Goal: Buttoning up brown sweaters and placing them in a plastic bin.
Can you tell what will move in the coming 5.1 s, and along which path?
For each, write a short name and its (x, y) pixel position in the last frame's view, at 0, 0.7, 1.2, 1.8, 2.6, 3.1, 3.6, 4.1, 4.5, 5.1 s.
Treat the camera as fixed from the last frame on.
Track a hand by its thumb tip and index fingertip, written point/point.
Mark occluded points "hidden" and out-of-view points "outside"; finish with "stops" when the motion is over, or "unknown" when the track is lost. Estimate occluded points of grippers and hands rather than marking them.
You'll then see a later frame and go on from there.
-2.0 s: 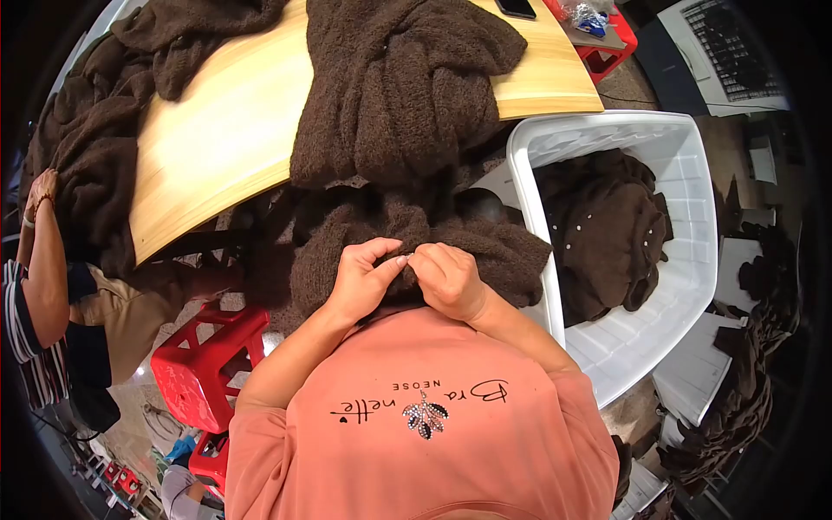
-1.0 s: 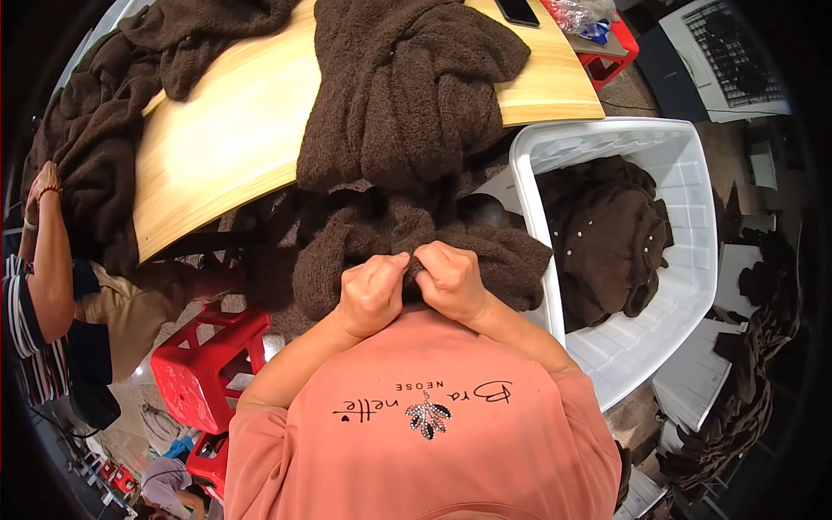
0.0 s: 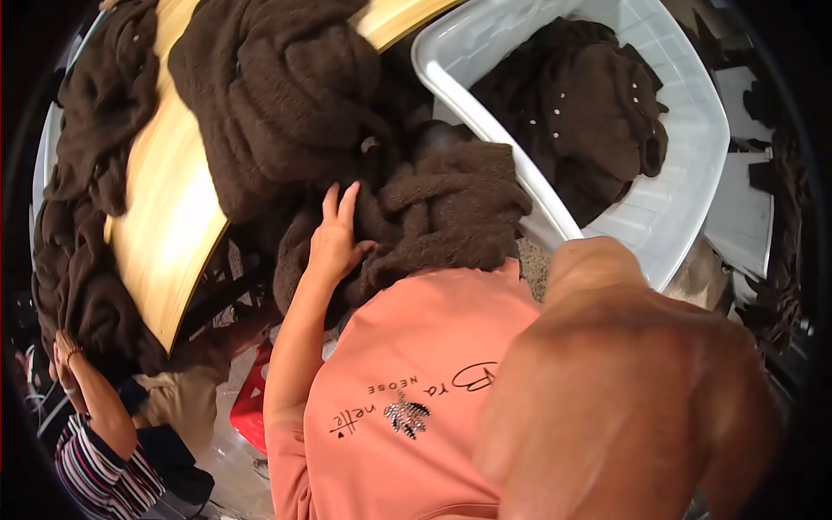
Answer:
brown knit sweater with buttons: (416, 221) (418, 216) (370, 226) (411, 204) hidden (609, 108) stops
brown knit sweater with buttons: (276, 97) (276, 97) (276, 97) (276, 97) (276, 97) (270, 43) (298, 55) (371, 114) (361, 152) (317, 241)
left hand: (369, 249)/(356, 187) (353, 224)/(358, 209) (303, 228)/(300, 205) (353, 245)/(341, 211) unknown
right hand: (696, 413)/(624, 432) (688, 402)/(626, 404) (449, 293)/(383, 198) (350, 263)/(337, 247) (463, 246)/(459, 234) (466, 256)/(461, 243) (403, 230)/(397, 158) (477, 110)/(418, 86) (607, 134)/(525, 87) (500, 140)/(499, 118)

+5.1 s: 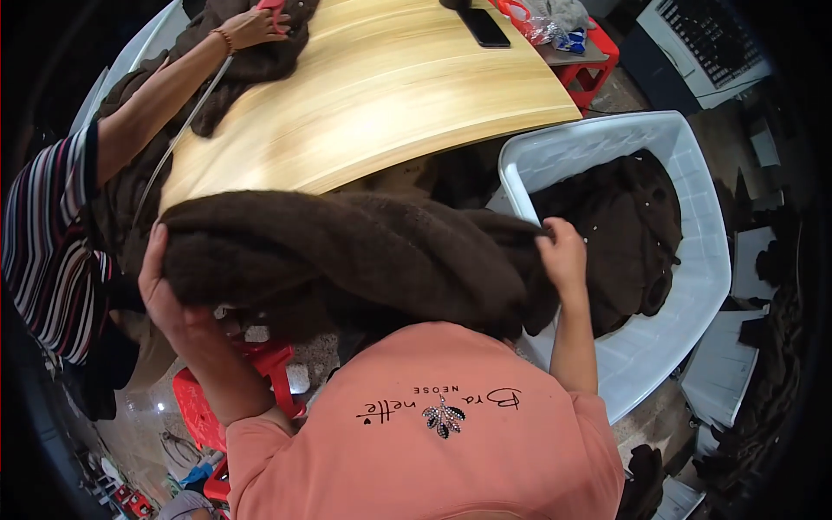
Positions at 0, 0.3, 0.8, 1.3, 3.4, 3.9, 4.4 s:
brown knit sweater with buttons: (370, 257) (353, 255) (355, 256) (407, 252) (392, 145) (261, 156) (381, 263)
left hand: (161, 231)/(174, 209) (186, 196)/(201, 171) (145, 216)/(148, 201) (317, 187)/(343, 171) unknown
right hand: (539, 236)/(543, 218) (447, 291)/(442, 249) (492, 262)/(493, 244) (452, 254)/(466, 196) (426, 257)/(464, 207) (391, 281)/(448, 203) (614, 351)/(608, 343)

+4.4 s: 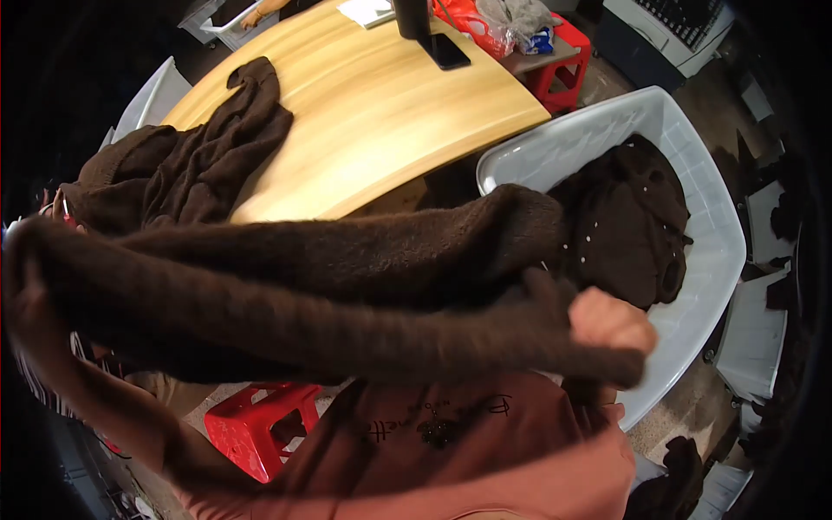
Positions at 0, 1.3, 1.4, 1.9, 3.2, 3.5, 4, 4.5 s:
brown knit sweater with buttons: (358, 286) (433, 288) (433, 288) (434, 292) (420, 291) (411, 298) (392, 277) (407, 271)
left hand: (54, 238)/(52, 212) (410, 276)/(402, 284) (408, 276)/(402, 279) (405, 317)/(399, 317) (419, 325)/(408, 320) (401, 312)/(398, 305) (396, 295)/(396, 297) (416, 294)/(418, 286)
right hand: (595, 346)/(589, 338) (479, 286)/(491, 264) (482, 280)/(492, 263) (490, 288)/(498, 280) (489, 289)/(490, 275) (473, 305)/(467, 291) (404, 315)/(391, 305) (425, 288)/(419, 268)

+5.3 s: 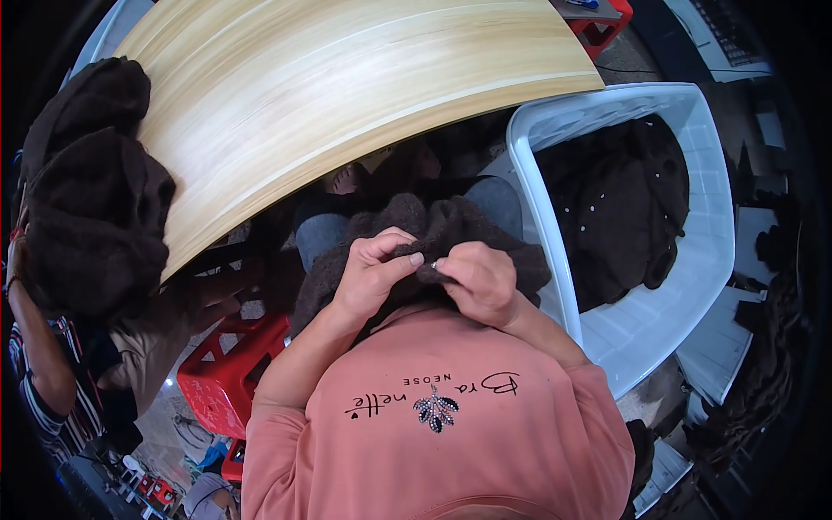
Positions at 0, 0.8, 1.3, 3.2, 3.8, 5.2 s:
brown knit sweater with buttons: (419, 247) (418, 251) (417, 250) (427, 243) (437, 252) (430, 255)
left hand: (419, 257)/(421, 261) (404, 266)/(415, 257) (394, 263)/(409, 249) (400, 271)/(410, 260) (418, 249)/(417, 244) (371, 234)/(379, 226)
right hand: (443, 275)/(442, 266) (433, 266)/(429, 251) (427, 260)/(428, 254) (427, 267)/(433, 260) (504, 210)/(497, 201) (483, 262)/(479, 241)

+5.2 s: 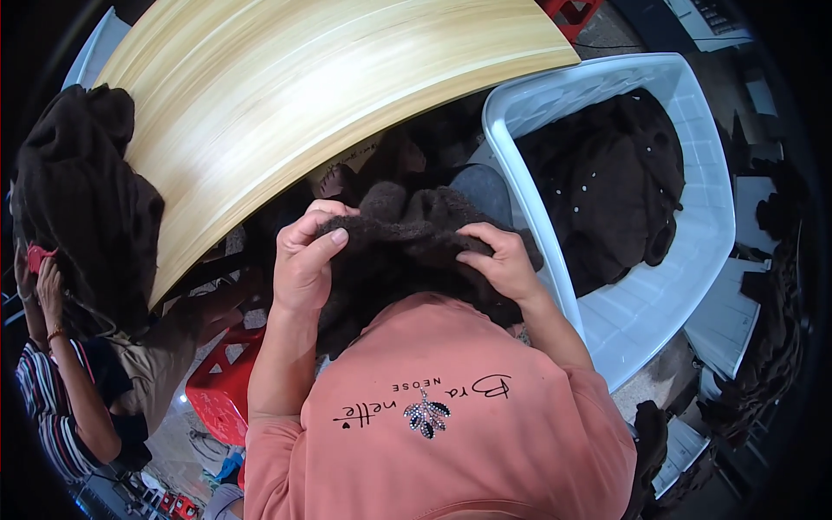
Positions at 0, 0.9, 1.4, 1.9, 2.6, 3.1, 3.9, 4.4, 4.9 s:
brown knit sweater with buttons: (410, 250) (414, 241) (412, 241) (411, 240) (412, 240) (414, 250) (419, 255) (448, 245) (446, 233)
left hand: (345, 234)/(352, 225) (411, 255)/(414, 258) (404, 262)/(409, 251) (403, 260)/(410, 254) (396, 265)/(392, 261) (367, 226)/(372, 225) (358, 229)/(362, 225) (416, 263)/(416, 271) (404, 259)/(408, 254)
right hand: (467, 252)/(461, 231) (439, 263)/(431, 257) (439, 261)/(423, 245) (438, 256)/(427, 243) (412, 262)/(405, 258) (458, 266)/(461, 243) (506, 247)/(491, 226) (433, 287)/(426, 279) (423, 268)/(425, 267)

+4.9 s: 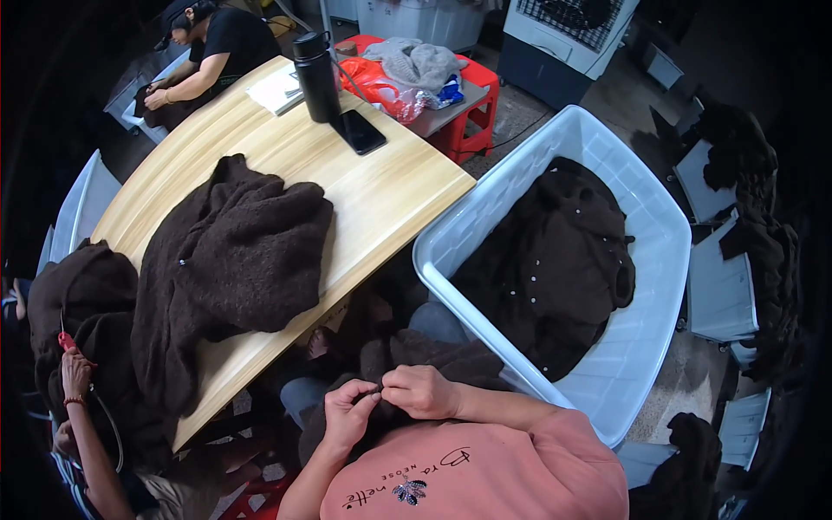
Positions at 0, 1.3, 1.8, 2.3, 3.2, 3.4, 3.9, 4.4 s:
brown knit sweater with buttons: (403, 367) (387, 389) (388, 386) (380, 386) (386, 387) (386, 388) (390, 381) (389, 380)
left hand: (378, 394)/(380, 390) (363, 388)/(361, 383) (384, 397)/(382, 394) (349, 386)/(351, 384) (334, 377)/(335, 376) (341, 378)/(342, 376) (388, 386)/(392, 391) (386, 395)/(385, 390)
right hand: (392, 397)/(392, 395) (419, 356)/(411, 347) (386, 392)/(385, 390) (420, 394)/(409, 373) (440, 378)/(426, 369) (454, 356)/(439, 349) (407, 396)/(398, 394) (408, 391)/(394, 388)

